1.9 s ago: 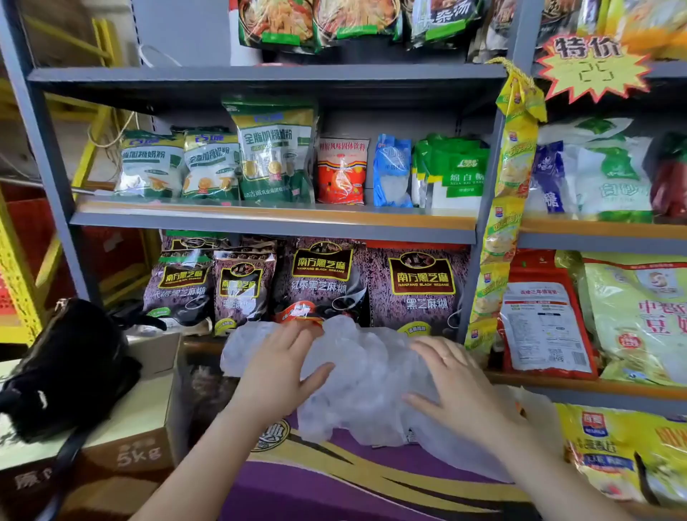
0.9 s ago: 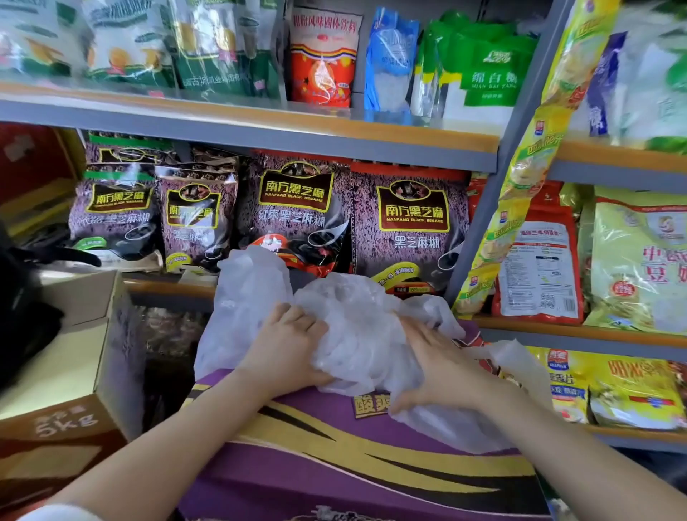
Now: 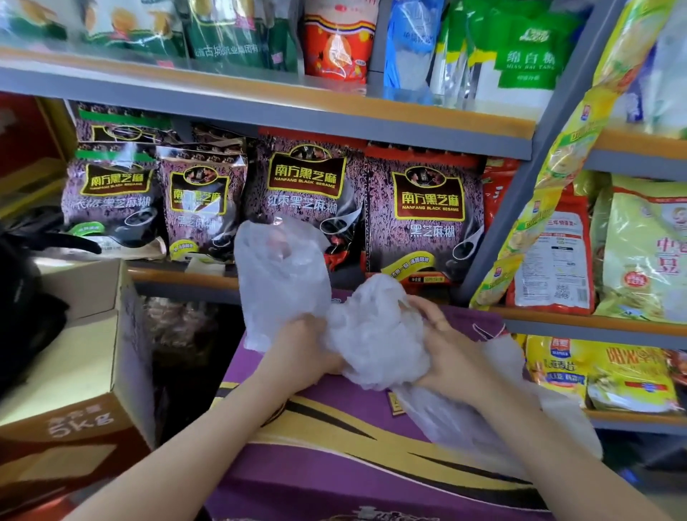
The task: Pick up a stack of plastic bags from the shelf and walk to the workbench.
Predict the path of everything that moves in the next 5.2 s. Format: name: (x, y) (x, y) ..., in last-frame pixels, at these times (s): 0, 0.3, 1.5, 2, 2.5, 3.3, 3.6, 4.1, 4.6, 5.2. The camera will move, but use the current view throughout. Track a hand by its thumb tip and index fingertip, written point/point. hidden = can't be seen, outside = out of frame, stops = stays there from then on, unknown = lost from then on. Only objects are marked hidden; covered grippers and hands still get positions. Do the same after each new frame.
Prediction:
bunch of crumpled white plastic bags: (365, 333) (370, 353) outside outside outside outside outside outside outside hidden
left hand: (350, 345)/(332, 341) (357, 384)/(335, 347) outside outside outside outside outside outside outside unknown
right hand: (387, 377)/(386, 304) (398, 387)/(393, 342) outside outside outside outside outside outside outside unknown

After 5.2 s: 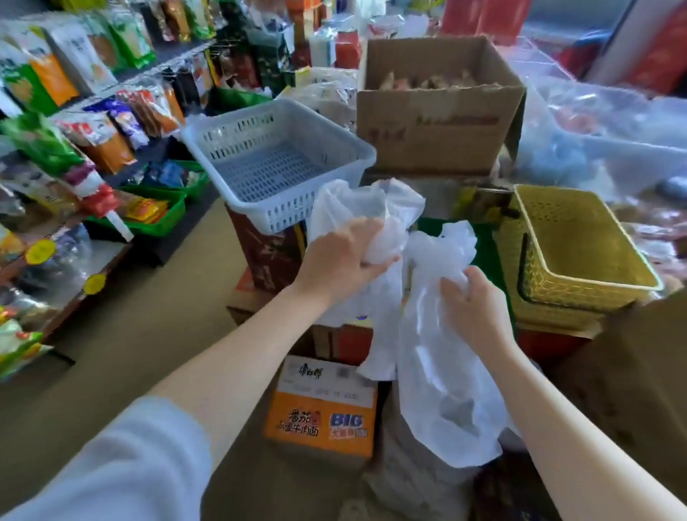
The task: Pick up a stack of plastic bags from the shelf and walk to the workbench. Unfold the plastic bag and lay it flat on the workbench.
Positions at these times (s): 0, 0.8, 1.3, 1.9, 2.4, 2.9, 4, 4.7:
bunch of crumpled white plastic bags: (360, 242) (395, 199) (403, 200) (405, 206) stops
translucent white plastic bag: (442, 371) (423, 260) (449, 270) (391, 288) (384, 316) (375, 302) (350, 303) (387, 282)
left hand: (399, 255)/(377, 225) (398, 236)/(396, 206) (413, 234)/(445, 220) (402, 266)/(401, 263) (371, 264)/(377, 268) (381, 273)/(381, 262) (350, 260)/(357, 254) (408, 286)/(392, 251)
right hand: (447, 280)/(455, 291) (445, 215)/(446, 215) (465, 231)/(463, 230) (407, 256)/(414, 269) (457, 292)/(451, 299) (404, 274)/(408, 273) (361, 304)/(367, 302) (419, 230)/(421, 249)

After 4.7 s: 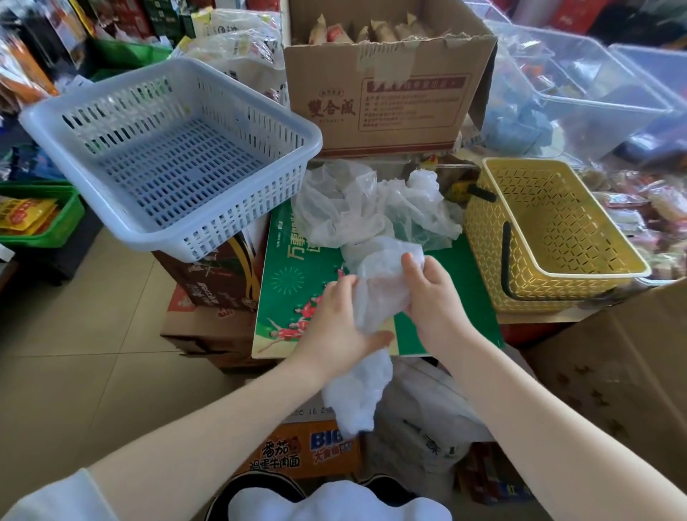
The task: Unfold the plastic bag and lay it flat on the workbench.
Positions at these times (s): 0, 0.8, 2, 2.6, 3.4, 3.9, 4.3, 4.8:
translucent white plastic bag: (367, 322) (339, 341) (339, 325) (354, 302) (325, 332) (379, 378) (336, 357) (332, 349)
left hand: (396, 328)/(367, 278) (359, 262)/(354, 280) (348, 264)/(345, 259) (302, 297)/(296, 317) (284, 252)/(291, 260) (375, 269)/(369, 279) (305, 243)/(301, 268) (357, 299)/(347, 272)
right hand: (400, 250)/(404, 271) (378, 276)/(381, 276) (349, 242)/(360, 257) (410, 221)/(408, 235) (414, 292)/(421, 298) (359, 251)/(370, 243) (358, 322)/(369, 303) (380, 309)/(384, 307)

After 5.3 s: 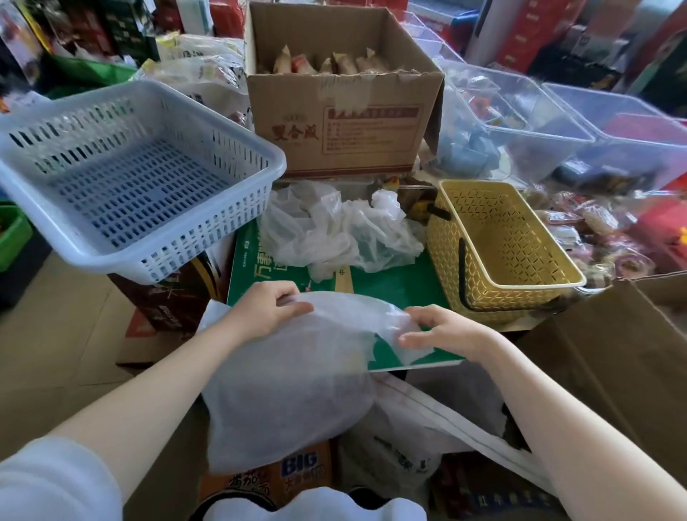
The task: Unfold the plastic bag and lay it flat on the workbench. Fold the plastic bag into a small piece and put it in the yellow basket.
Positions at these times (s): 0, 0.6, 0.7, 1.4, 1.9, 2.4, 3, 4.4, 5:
translucent white plastic bag: (301, 371) (298, 375) (297, 372) (323, 348) (319, 328) (321, 330) (291, 310) (301, 322) (312, 324)
left hand: (320, 306)/(285, 310) (301, 330)/(267, 322) (314, 322)/(281, 319) (265, 290)/(241, 299) (257, 275)/(254, 253) (264, 338)/(258, 344) (239, 337)/(240, 340) (254, 355)/(258, 350) (243, 384)/(255, 346)
right hand: (391, 342)/(390, 339) (380, 298)/(383, 271) (332, 312)/(333, 291) (358, 268)/(371, 273) (311, 347)/(317, 326) (264, 366)/(271, 333) (307, 366)/(304, 359) (381, 384)/(377, 344) (307, 408)/(313, 371)

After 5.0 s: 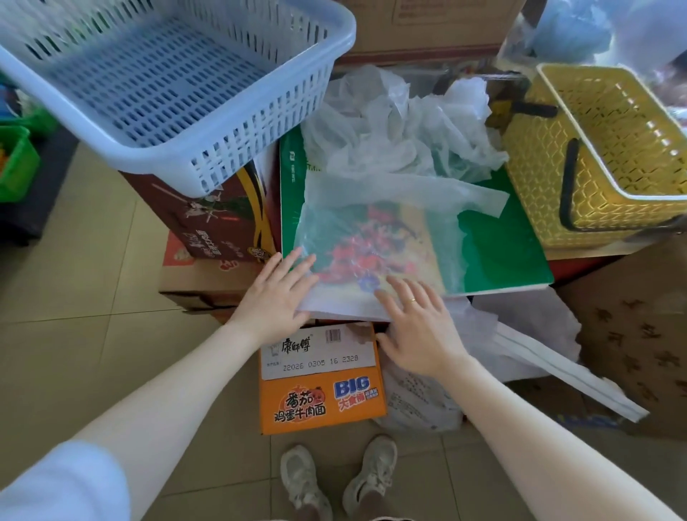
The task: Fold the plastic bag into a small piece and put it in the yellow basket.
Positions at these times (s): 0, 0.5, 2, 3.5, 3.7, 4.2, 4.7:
translucent white plastic bag: (384, 247) (375, 249) (378, 333) (401, 244) (398, 245) (395, 243) (377, 233)
left hand: (312, 311)/(318, 271) (296, 289)/(279, 263) (340, 286)/(338, 282) (357, 219)/(343, 193) (366, 226)/(346, 194) (379, 241)/(358, 228) (304, 283)/(333, 260)
right hand: (384, 336)/(386, 298) (401, 317)/(394, 285) (386, 224)/(400, 268) (379, 253)/(380, 221) (369, 225)/(368, 200) (409, 231)/(409, 212) (456, 268)/(436, 262)

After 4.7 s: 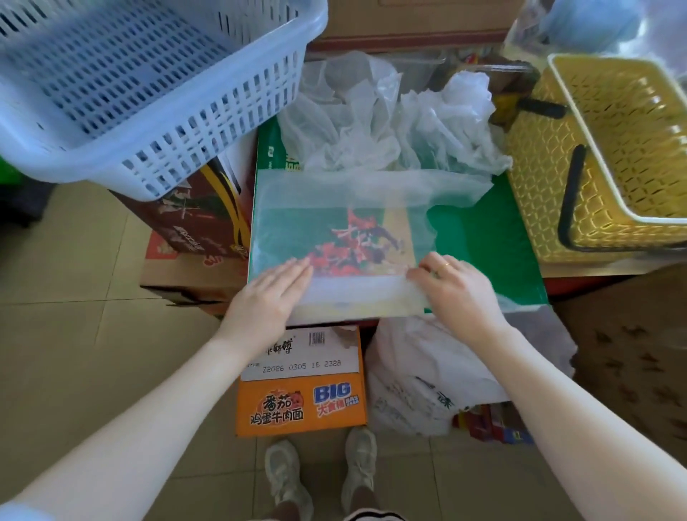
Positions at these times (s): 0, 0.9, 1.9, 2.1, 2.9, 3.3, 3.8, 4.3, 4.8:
translucent white plastic bag: (349, 245) (355, 250) (354, 280) (362, 293) (393, 277) (391, 277) (389, 277) (352, 262) (351, 259)
left hand: (267, 296)/(302, 271) (358, 314)/(360, 269) (267, 321)/(273, 313) (280, 314)/(282, 303) (360, 268)/(339, 235) (373, 293)/(352, 233) (373, 306)/(349, 232) (366, 281)/(339, 223) (373, 308)/(345, 230)
right hand: (432, 288)/(413, 278) (491, 316)/(484, 277) (399, 311)/(405, 318) (402, 291)/(411, 308) (412, 242)/(417, 255) (414, 240)/(425, 245) (421, 259)/(433, 240) (387, 251)/(392, 241) (464, 247)/(460, 245)

